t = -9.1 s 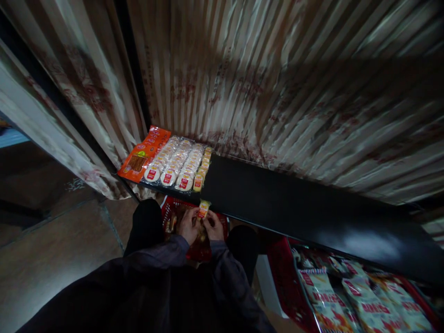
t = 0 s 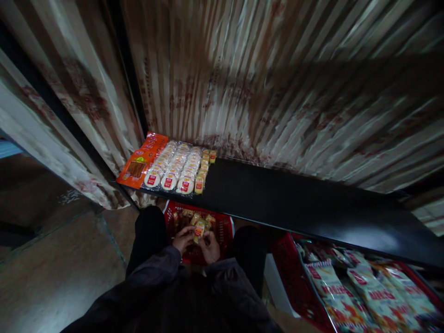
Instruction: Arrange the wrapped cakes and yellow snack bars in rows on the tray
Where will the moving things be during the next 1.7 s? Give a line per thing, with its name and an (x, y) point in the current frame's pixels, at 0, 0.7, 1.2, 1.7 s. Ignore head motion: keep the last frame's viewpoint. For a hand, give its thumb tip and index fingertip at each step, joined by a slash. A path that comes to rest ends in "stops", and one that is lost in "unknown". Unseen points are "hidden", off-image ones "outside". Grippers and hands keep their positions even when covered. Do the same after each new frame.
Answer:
yellow wrapped snack bar: (199, 230) (211, 213) (214, 207) (219, 203)
left hand: (196, 236)/(195, 230) (205, 226)/(206, 217) (210, 221)/(211, 210) (217, 214)/(217, 205)
right hand: (199, 237)/(202, 239) (211, 220)/(214, 214) (213, 218)/(217, 209) (218, 212)/(220, 208)

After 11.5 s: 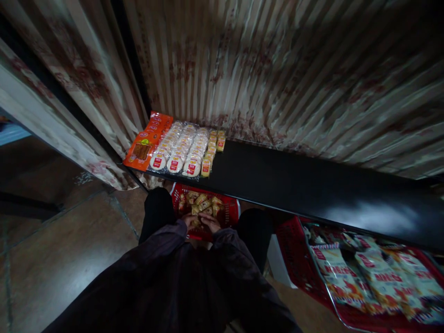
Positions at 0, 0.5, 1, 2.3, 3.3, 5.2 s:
yellow wrapped snack bar: (196, 222) (202, 217) (207, 212) (221, 177) (223, 160) hidden

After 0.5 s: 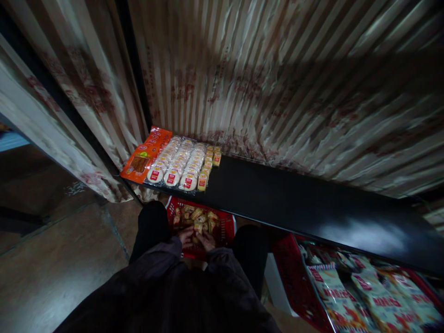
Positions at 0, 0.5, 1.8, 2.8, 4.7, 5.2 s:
yellow wrapped snack bar: (197, 233) (202, 228) (217, 192) (219, 174) hidden (217, 161)

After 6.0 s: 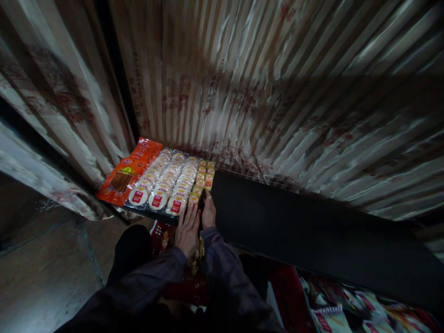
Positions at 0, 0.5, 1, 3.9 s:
left hand: (196, 227)/(200, 211) (198, 222)/(204, 207) (199, 217)/(202, 202) (175, 251)/(174, 243)
right hand: (210, 196)/(206, 190) (217, 187)/(216, 182) (214, 180)/(215, 176) unknown

